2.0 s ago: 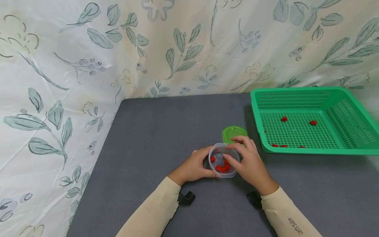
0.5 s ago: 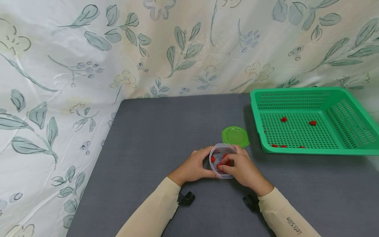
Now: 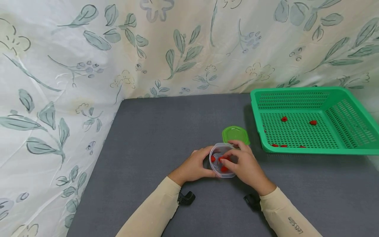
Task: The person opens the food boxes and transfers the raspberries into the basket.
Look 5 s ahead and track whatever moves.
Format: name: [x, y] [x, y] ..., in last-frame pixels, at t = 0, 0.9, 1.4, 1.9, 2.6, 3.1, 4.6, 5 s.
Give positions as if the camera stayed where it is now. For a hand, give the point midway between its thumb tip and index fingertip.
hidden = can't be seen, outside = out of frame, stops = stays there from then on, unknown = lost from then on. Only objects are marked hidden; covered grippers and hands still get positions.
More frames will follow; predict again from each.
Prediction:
red raspberry: [221, 160] [232, 147] [240, 143] [261, 132] [271, 131] hidden [294, 136] [294, 136]
right hand: [224, 162] [235, 149] [245, 145] [267, 134] [279, 131] [277, 131] [221, 157] [216, 159]

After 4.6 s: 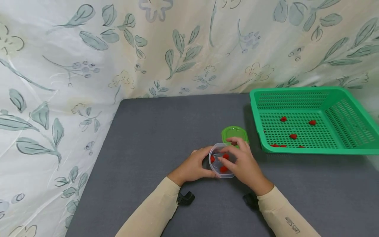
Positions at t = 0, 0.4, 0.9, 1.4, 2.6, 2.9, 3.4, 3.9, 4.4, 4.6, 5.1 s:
red raspberry: [213, 159] [213, 159] [213, 160] [215, 161] [218, 156] [221, 154] [229, 148] [237, 143] [253, 136] [264, 132] [267, 132]
right hand: [221, 158] [216, 160] [216, 163] [217, 162] [220, 158] [224, 156] [231, 150] [240, 146] [258, 137] [269, 133] [272, 133]

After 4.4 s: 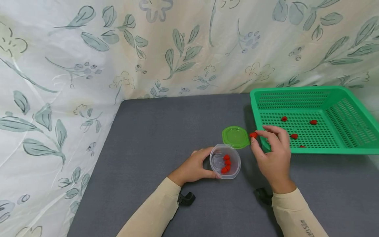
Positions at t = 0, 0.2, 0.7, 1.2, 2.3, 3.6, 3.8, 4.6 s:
red raspberry: [253, 136] [264, 132] [268, 132] [268, 134] [292, 120] stops
right hand: [258, 136] [269, 133] [273, 133] [274, 132] [247, 141] [227, 159] stops

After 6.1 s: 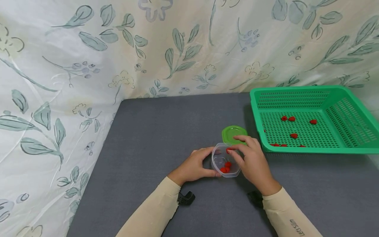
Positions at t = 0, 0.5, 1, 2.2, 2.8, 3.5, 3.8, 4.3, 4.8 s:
red raspberry: [229, 150] [233, 146] [242, 141] [275, 144] stops
right hand: [231, 153] [236, 148] [246, 143] [276, 130] [267, 132] [246, 142] [235, 151] [229, 160] [228, 164]

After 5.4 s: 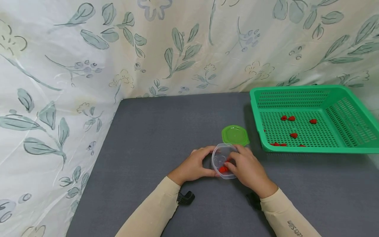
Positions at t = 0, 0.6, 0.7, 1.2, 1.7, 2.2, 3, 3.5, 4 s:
red raspberry: [228, 161] [226, 154] [226, 154] [230, 149] [236, 145] [247, 139] [265, 132] [271, 131] hidden
right hand: [228, 164] [228, 159] [228, 158] [232, 153] [238, 148] [250, 140] [267, 133] [274, 132] [272, 132]

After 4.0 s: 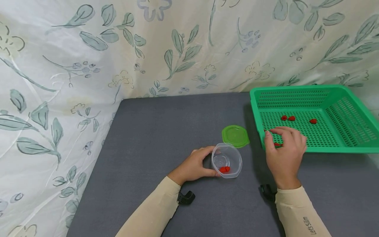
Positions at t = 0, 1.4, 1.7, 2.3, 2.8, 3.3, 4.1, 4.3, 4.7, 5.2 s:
red raspberry: [228, 169] [228, 169] [228, 169] [227, 169] [229, 166] [228, 165] [227, 155] [230, 151] [237, 144] [246, 138]
right hand: [272, 132] [234, 151] [230, 157] [228, 167] [229, 172] [228, 170] [228, 159] [231, 154] [239, 147] [249, 141]

